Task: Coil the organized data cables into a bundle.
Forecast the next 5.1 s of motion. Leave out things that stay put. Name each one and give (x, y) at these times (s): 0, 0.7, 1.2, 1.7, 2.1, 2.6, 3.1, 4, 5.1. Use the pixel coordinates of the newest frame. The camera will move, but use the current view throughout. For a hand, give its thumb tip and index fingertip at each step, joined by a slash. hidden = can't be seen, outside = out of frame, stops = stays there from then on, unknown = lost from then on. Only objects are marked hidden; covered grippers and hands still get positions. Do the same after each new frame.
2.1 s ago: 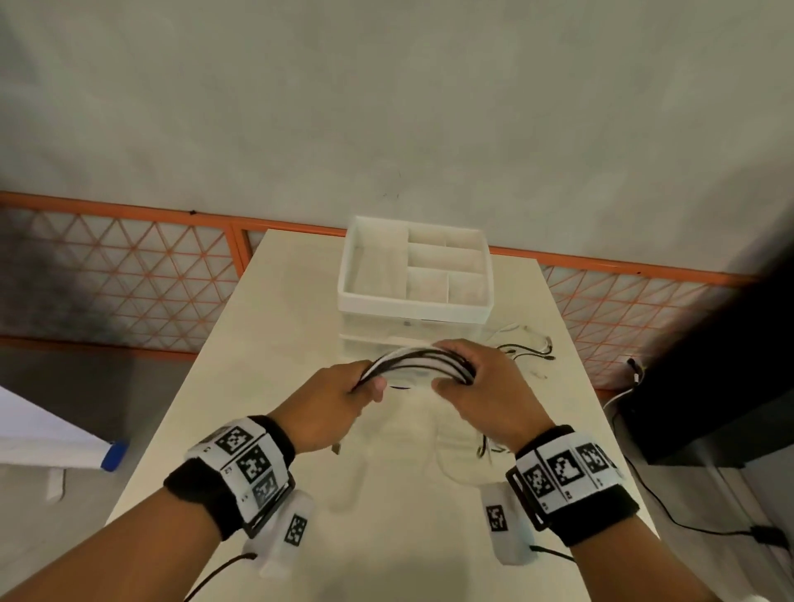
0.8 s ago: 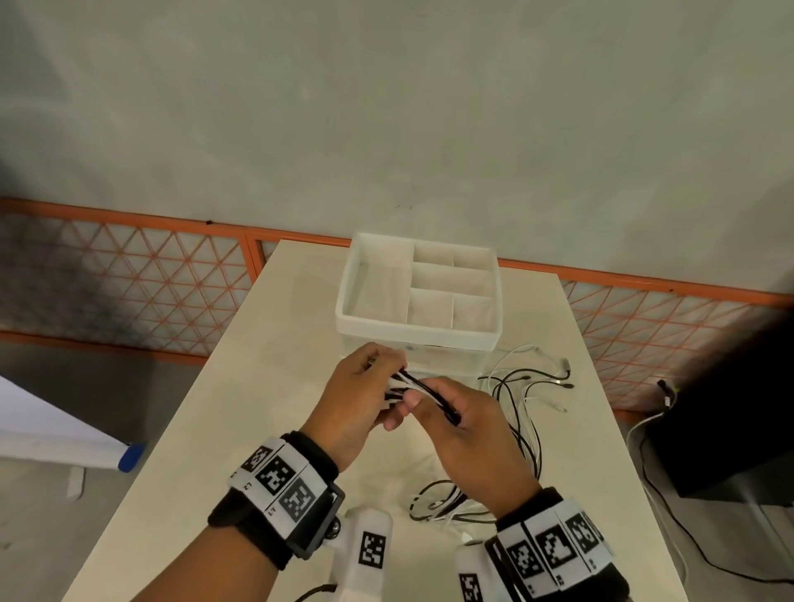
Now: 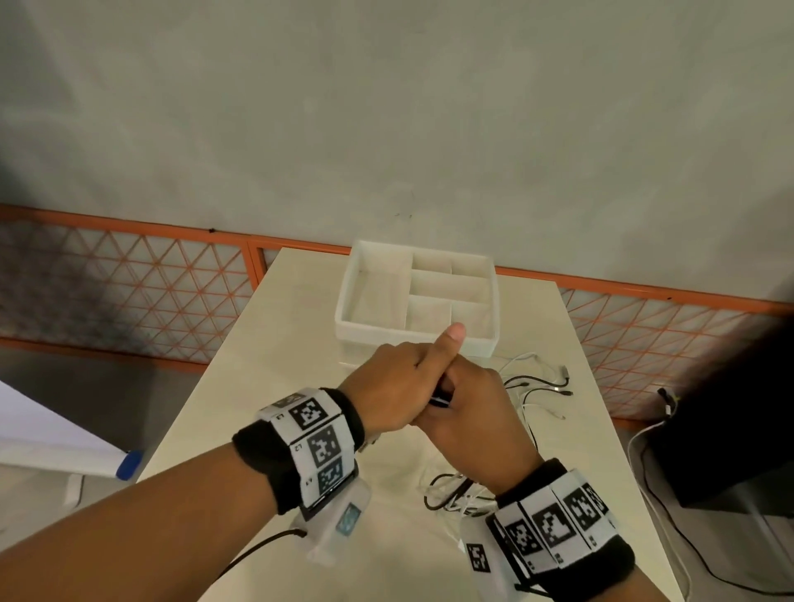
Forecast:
bundle of black and white data cables: (442, 397) (457, 397) (447, 314) (411, 382) (413, 373) (379, 355) (395, 378) (390, 351) (423, 373)
left hand: (460, 328)/(457, 397) (447, 362)/(419, 416) (416, 312)/(432, 374) (453, 360)/(426, 406) (443, 393)/(422, 422) (414, 310)/(403, 359) (443, 375)/(421, 402) (409, 351)/(406, 365) (447, 387)/(456, 384)
right hand: (404, 402)/(405, 377) (442, 400)/(436, 377) (474, 356)/(457, 339) (449, 367)/(438, 318) (440, 353)/(410, 337) (365, 436)/(371, 405) (431, 426)/(464, 442) (490, 356)/(462, 374) (445, 346)/(424, 307)

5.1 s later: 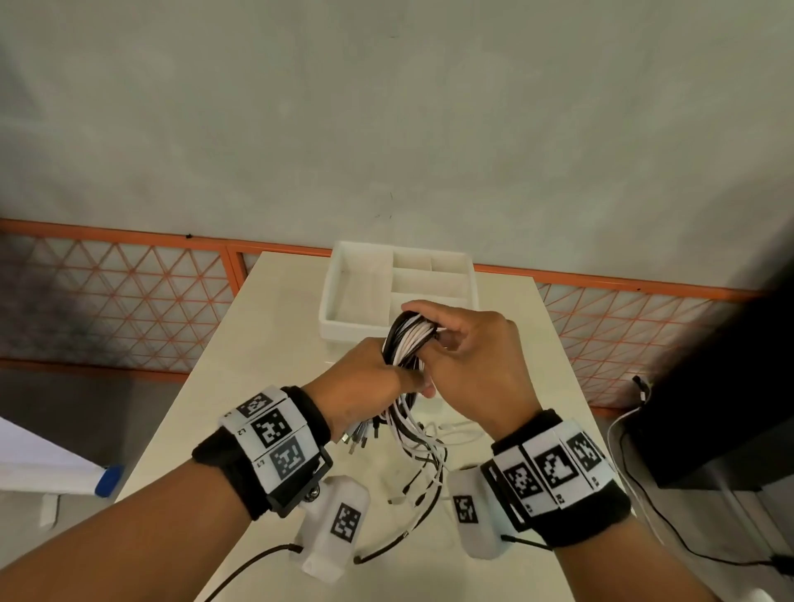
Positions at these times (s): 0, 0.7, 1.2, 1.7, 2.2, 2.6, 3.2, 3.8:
bundle of black and white data cables: (404, 366) (335, 307) (361, 309) (339, 306) (369, 308) (366, 362) (408, 394) (387, 373)
left hand: (428, 379)/(436, 376) (357, 270)/(369, 288) (390, 273)/(397, 306) (360, 264)/(374, 286) (394, 268)/(402, 306) (401, 342)/(396, 367) (433, 411)/(428, 399) (428, 316)/(419, 358)
right hand: (424, 339)/(402, 302) (424, 452)/(411, 457) (372, 409)/(386, 352) (426, 437)/(423, 435) (361, 404)/(386, 338) (422, 408)/(435, 427) (450, 386)/(461, 392) (435, 348)/(422, 337)

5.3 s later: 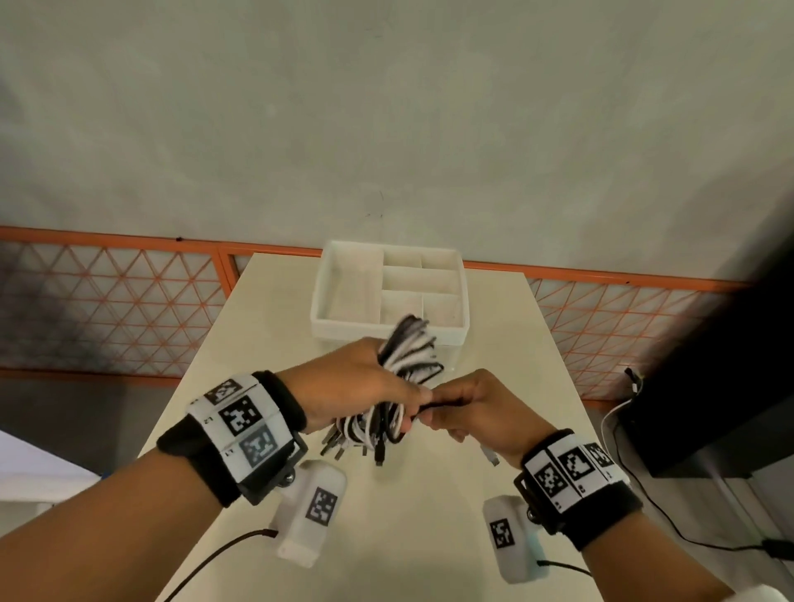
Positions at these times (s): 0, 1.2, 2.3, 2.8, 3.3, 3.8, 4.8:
bundle of black and white data cables: (392, 387) (370, 354) (399, 356) (391, 365) (384, 365) (391, 376) (391, 380)
left hand: (429, 398)/(424, 402) (403, 317)/(396, 336) (434, 324)/(440, 340) (422, 328)/(430, 347) (417, 330)/(426, 346) (418, 362)/(425, 359) (411, 358)/(395, 331)
right hand: (424, 418)/(411, 416) (415, 346)/(398, 370) (412, 352)/(405, 367) (435, 324)/(434, 304) (406, 353)/(409, 342) (388, 375)/(386, 329) (365, 433)/(381, 332)

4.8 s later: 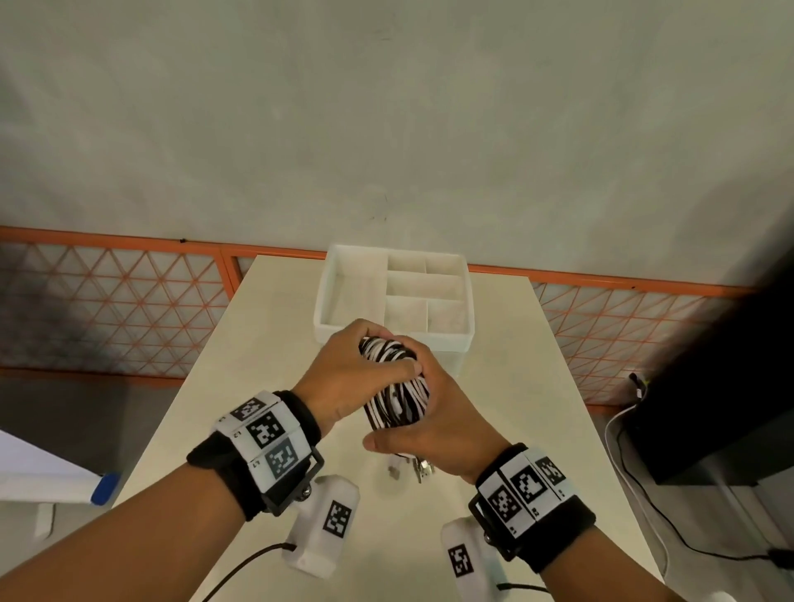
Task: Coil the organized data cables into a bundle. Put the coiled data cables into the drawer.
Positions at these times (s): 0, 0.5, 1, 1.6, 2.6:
bundle of black and white data cables: (396, 389) (383, 407) (419, 419) (433, 414) (366, 412)
left hand: (416, 367)/(399, 339) (385, 396)/(373, 399) (386, 409)/(383, 413) (406, 422)/(398, 437) (348, 420)/(362, 389)
right hand: (369, 443)/(386, 340) (371, 451)/(379, 374) (419, 458)/(426, 390) (429, 457)/(439, 391) (381, 449)/(363, 387)

